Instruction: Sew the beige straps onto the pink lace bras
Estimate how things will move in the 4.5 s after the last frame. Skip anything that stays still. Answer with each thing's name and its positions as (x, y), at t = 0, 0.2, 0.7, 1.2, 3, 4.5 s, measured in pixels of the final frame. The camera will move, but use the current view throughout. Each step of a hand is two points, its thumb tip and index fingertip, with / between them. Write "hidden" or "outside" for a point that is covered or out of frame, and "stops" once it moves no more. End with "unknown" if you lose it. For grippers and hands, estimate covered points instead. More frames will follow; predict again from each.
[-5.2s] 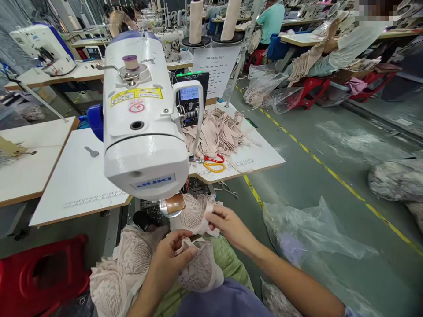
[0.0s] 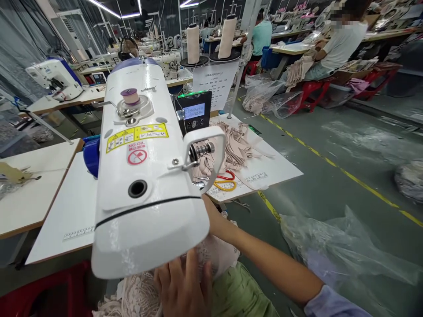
pink lace bra: (215, 255) (217, 255) (217, 254) (216, 249) (222, 307) (193, 296)
beige strap: hidden hidden hidden hidden (198, 265) (99, 315)
right hand: (184, 208)/(182, 210) (184, 205)/(180, 206) (184, 205)/(182, 207) (182, 205)/(180, 206) (205, 297)/(205, 291) (226, 281)/(222, 277)

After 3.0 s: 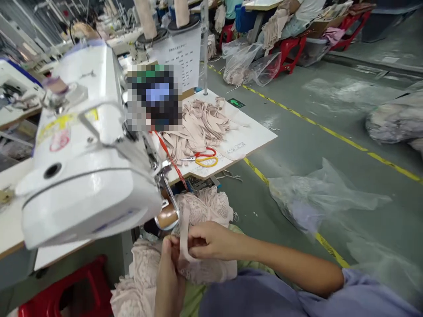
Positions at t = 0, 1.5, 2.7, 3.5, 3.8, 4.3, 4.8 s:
pink lace bra: (206, 262) (188, 262) (181, 254) (179, 261) (169, 261) (172, 258) (176, 257)
beige strap: (184, 236) (109, 294) (193, 270) (198, 299) (192, 283) (190, 273) (199, 289)
right hand: (191, 258)/(192, 254) (213, 243)/(210, 241) (187, 248)/(189, 251) (202, 264)/(198, 265) (195, 257)/(188, 260) (190, 258)/(188, 262) (195, 263)/(196, 268)

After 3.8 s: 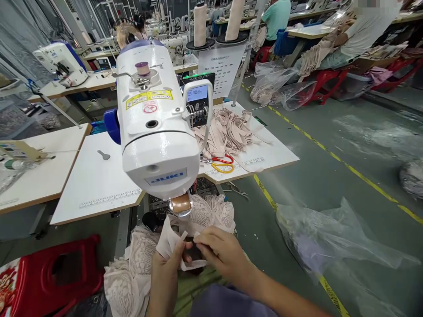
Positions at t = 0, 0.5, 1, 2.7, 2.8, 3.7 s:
pink lace bra: (176, 240) (178, 239) (182, 238) (185, 229) (187, 231) (188, 217)
beige strap: (194, 263) (193, 255) (199, 271) (197, 263) (206, 238) hidden
left hand: (184, 239)/(187, 240) (191, 245)/(188, 233) (193, 247)/(193, 246) (192, 235)/(190, 233) (174, 247)/(177, 228) (176, 224)/(183, 206)
right hand: (201, 241)/(194, 243) (195, 243)/(192, 245) (199, 248)/(200, 253) (201, 237)/(200, 237) (200, 234)/(196, 230) unknown

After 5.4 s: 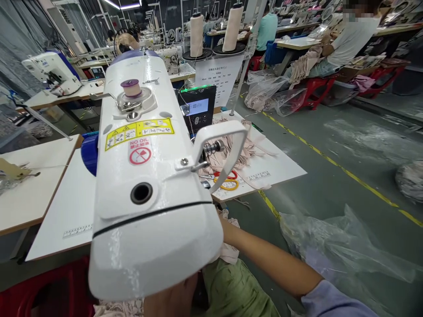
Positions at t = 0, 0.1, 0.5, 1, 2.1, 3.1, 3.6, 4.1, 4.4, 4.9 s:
pink lace bra: (226, 251) (226, 251) (218, 247) (208, 247) (209, 260) (198, 262) (200, 268) (194, 281) (194, 277) (188, 277)
beige strap: hidden hidden hidden hidden (195, 264) (190, 274) (179, 289) (178, 280) (177, 281) (172, 280)
red and yellow scissors: (225, 180) (225, 180) (225, 180) (225, 180) (225, 180) (225, 180) (223, 185) (224, 292) (218, 292) (218, 298)
left hand: (187, 261)/(185, 232) (188, 260)/(184, 231) (190, 258)/(183, 229) (189, 256)/(184, 231) outside/(212, 304) (191, 278)/(192, 298) (183, 275)/(185, 289) (179, 276)/(184, 289) (182, 278)/(184, 295) (172, 277)/(174, 298)

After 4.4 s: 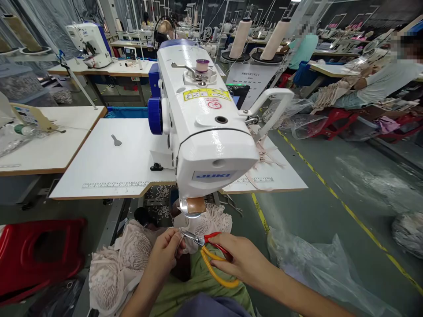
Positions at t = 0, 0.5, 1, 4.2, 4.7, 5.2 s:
pink lace bra: (195, 233) (189, 232) (185, 230) (214, 220) (206, 218) (199, 216)
red and yellow scissors: (210, 250) (211, 253) (206, 250) (243, 169) stops
left hand: (185, 231)/(184, 244) (177, 227)/(175, 244) (177, 229)/(176, 244) (189, 234)/(199, 213) (194, 232)/(194, 204) (197, 230)/(196, 204)
right hand: (214, 261)/(207, 244) (215, 266)/(207, 245) (206, 256)/(200, 243) unknown

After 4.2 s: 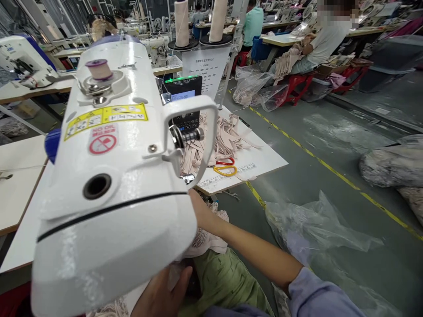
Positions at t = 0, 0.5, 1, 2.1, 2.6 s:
pink lace bra: (202, 245) (190, 250) (181, 251) (198, 268) (204, 263)
left hand: (179, 270)/(181, 246) (182, 269)/(173, 238) (185, 266)/(176, 235) (218, 296)/(190, 259) (188, 315)/(200, 296)

